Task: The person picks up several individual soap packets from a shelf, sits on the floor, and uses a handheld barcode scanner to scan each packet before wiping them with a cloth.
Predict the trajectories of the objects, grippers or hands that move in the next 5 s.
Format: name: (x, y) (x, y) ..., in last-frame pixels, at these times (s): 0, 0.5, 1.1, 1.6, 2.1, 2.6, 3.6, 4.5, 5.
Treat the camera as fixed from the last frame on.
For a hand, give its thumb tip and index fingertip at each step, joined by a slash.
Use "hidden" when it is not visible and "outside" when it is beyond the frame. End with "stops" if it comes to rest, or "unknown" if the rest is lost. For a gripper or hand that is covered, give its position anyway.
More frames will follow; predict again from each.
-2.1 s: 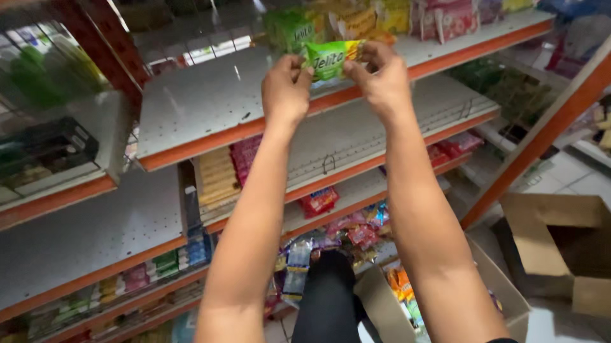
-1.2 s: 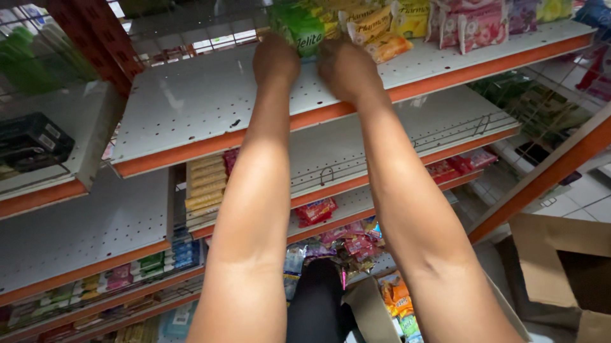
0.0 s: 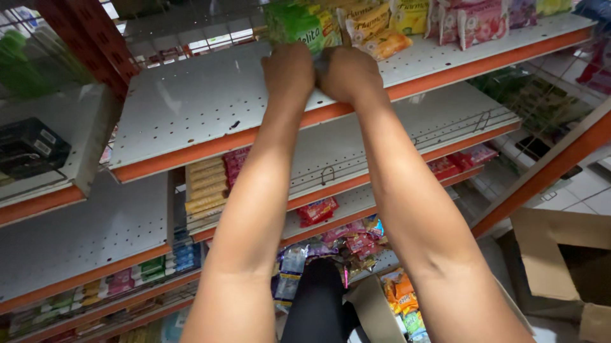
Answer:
green Jelita soap packet: hidden hidden outside outside outside outside (432, 342) (421, 337) outside
left hand: (300, 60)/(301, 61) (307, 65)/(306, 65) (432, 342)/(428, 341) outside outside outside (436, 335)/outside (424, 328)/(431, 337) (433, 332)/(443, 342)
right hand: (318, 72)/(326, 65) (321, 60)/(326, 53) outside outside outside outside outside outside/(428, 342) outside

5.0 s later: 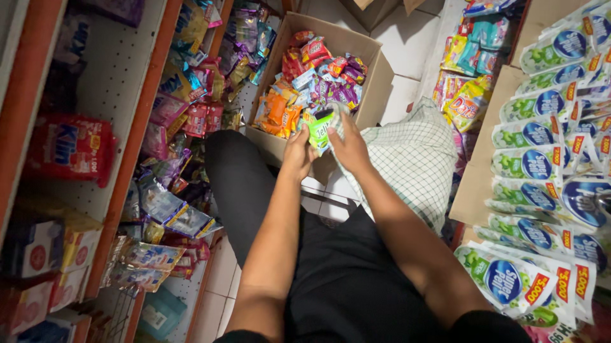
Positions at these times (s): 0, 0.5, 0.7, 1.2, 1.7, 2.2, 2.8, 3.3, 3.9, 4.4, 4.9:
green Jelita soap packet: (321, 131) (323, 132) (324, 132) (327, 136) (311, 140) (320, 141) (325, 159) (322, 141) (312, 126) stops
left hand: (305, 125)/(318, 124) (320, 133)/(321, 128) (321, 134)/(322, 127) (319, 131)/(324, 129) (302, 122)/(316, 127) (329, 138)/(333, 132) (334, 158)/(337, 148) (325, 142)/(324, 133) (305, 137)/(311, 127) (300, 130)/(307, 124) (294, 128)/(303, 123)
right hand: (330, 129)/(343, 111) (345, 121)/(340, 123) (340, 124)/(336, 122) (351, 120)/(340, 124) (317, 149)/(316, 138) (334, 132)/(336, 123) (333, 139)/(332, 133) (348, 122)/(346, 124) (311, 151)/(312, 134) (308, 157)/(312, 137) (303, 161)/(309, 137)

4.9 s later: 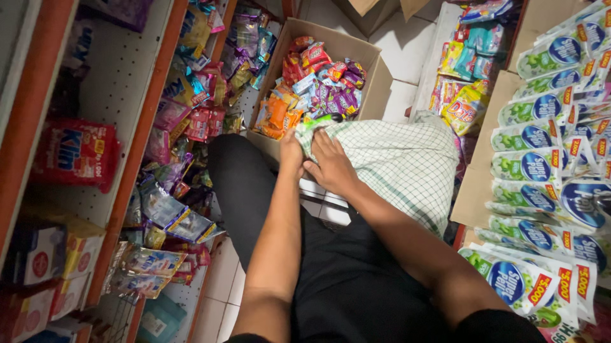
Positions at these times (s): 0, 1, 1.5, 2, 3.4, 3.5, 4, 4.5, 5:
green Jelita soap packet: (313, 127) (337, 137) (311, 131) (308, 129) (326, 120) (325, 100) (328, 144) (319, 158) (324, 154)
white checked cloth: (396, 165) (408, 169) (402, 169) (401, 170) (389, 162) (385, 146) (382, 199) (381, 190) (382, 192)
left hand: (296, 131)/(305, 126) (327, 143)/(334, 147) (311, 135)/(318, 140) (305, 135)/(311, 141) (326, 124)/(326, 117) (326, 124)/(326, 118) (331, 141)/(332, 139) (319, 158)/(321, 155) (319, 159)/(319, 153)
right hand: (306, 164)/(312, 140) (357, 123)/(358, 122) (328, 144)/(328, 131) (312, 156)/(316, 131) (341, 111)/(343, 108) (343, 104)/(346, 100) (344, 146)/(347, 144) (336, 158)/(335, 153) (339, 162)/(338, 158)

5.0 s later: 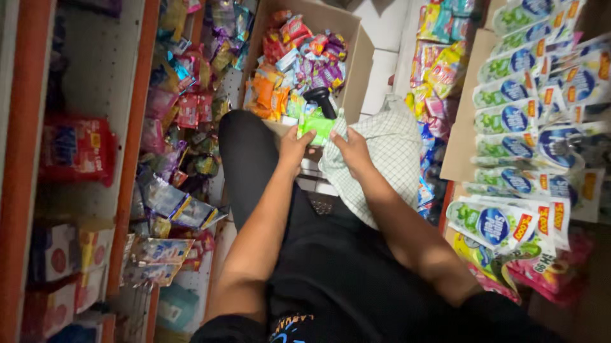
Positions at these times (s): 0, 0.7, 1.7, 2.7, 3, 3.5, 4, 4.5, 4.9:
green Jelita soap packet: (317, 130) (312, 135) (308, 133) (310, 131) (314, 130) (317, 134) (318, 146) (319, 134) (312, 131)
left hand: (313, 135)/(312, 129) (315, 135)/(313, 126) (306, 122)/(316, 120) (301, 118)/(317, 119) (310, 122)/(323, 124) (330, 140)/(330, 130) (328, 148)/(330, 140) (313, 131)/(316, 125) (306, 127)/(307, 122)
right hand: (333, 136)/(331, 132) (328, 134)/(331, 128) (309, 144)/(313, 124) (313, 139)/(320, 118) (322, 132)/(319, 131) (332, 130)/(328, 127) (329, 133)/(327, 124) (340, 124)/(336, 121) (337, 128)/(337, 121)

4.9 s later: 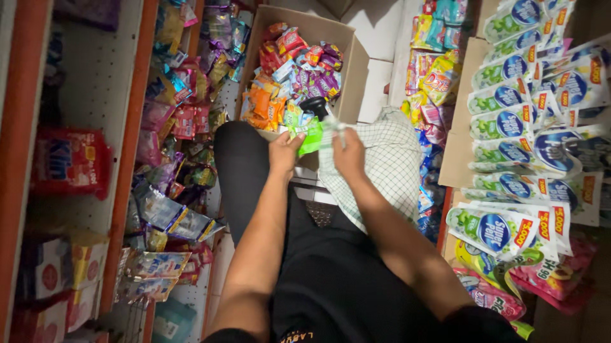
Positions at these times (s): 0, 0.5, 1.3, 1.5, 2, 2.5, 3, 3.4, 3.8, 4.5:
green Jelita soap packet: (309, 138) (306, 144) (307, 139) (307, 141) (305, 141) (308, 140) (311, 143) (314, 149) (316, 150) (310, 141)
left hand: (303, 135)/(304, 130) (305, 146)/(313, 140) (306, 135)/(306, 131) (309, 136)/(310, 131) (309, 137)/(309, 132) (311, 138)/(312, 132) (315, 140)/(317, 134) (320, 150)/(322, 140) (321, 154)/(324, 146) (305, 136)/(299, 133)
right hand: (334, 134)/(334, 128) (311, 144)/(316, 131) (320, 140)/(318, 140) (321, 140)/(319, 140) (319, 141)/(318, 141) (314, 146)/(318, 140) (324, 133)/(327, 143) (326, 133)/(324, 136) stops

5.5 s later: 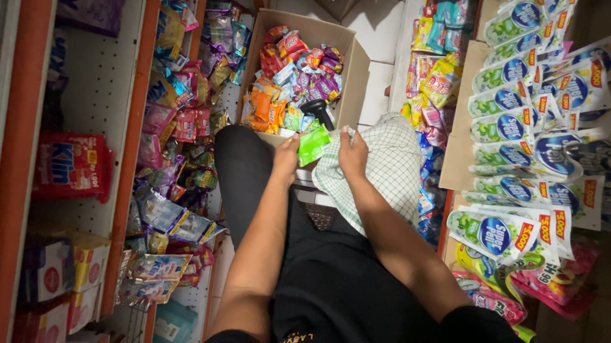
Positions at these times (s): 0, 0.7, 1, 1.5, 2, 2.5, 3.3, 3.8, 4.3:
green Jelita soap packet: (313, 145) (321, 152) (314, 142) (303, 145) (313, 142) (311, 144) (297, 135) (308, 145) (295, 139)
left hand: (298, 137)/(309, 137) (313, 142)/(323, 144) (296, 134)/(309, 132) (296, 134)/(307, 133) (296, 134)/(309, 134) (298, 135)/(303, 149) (299, 133)/(299, 125) (310, 140)/(318, 137) (291, 134)/(298, 130)
right hand: (345, 129)/(343, 134) (337, 129)/(335, 137) (364, 125)/(350, 133) (303, 156)/(305, 135) (334, 134)/(327, 140) (319, 147)/(328, 139) (308, 160)/(304, 145) (313, 149)/(319, 127) (299, 167)/(295, 147)

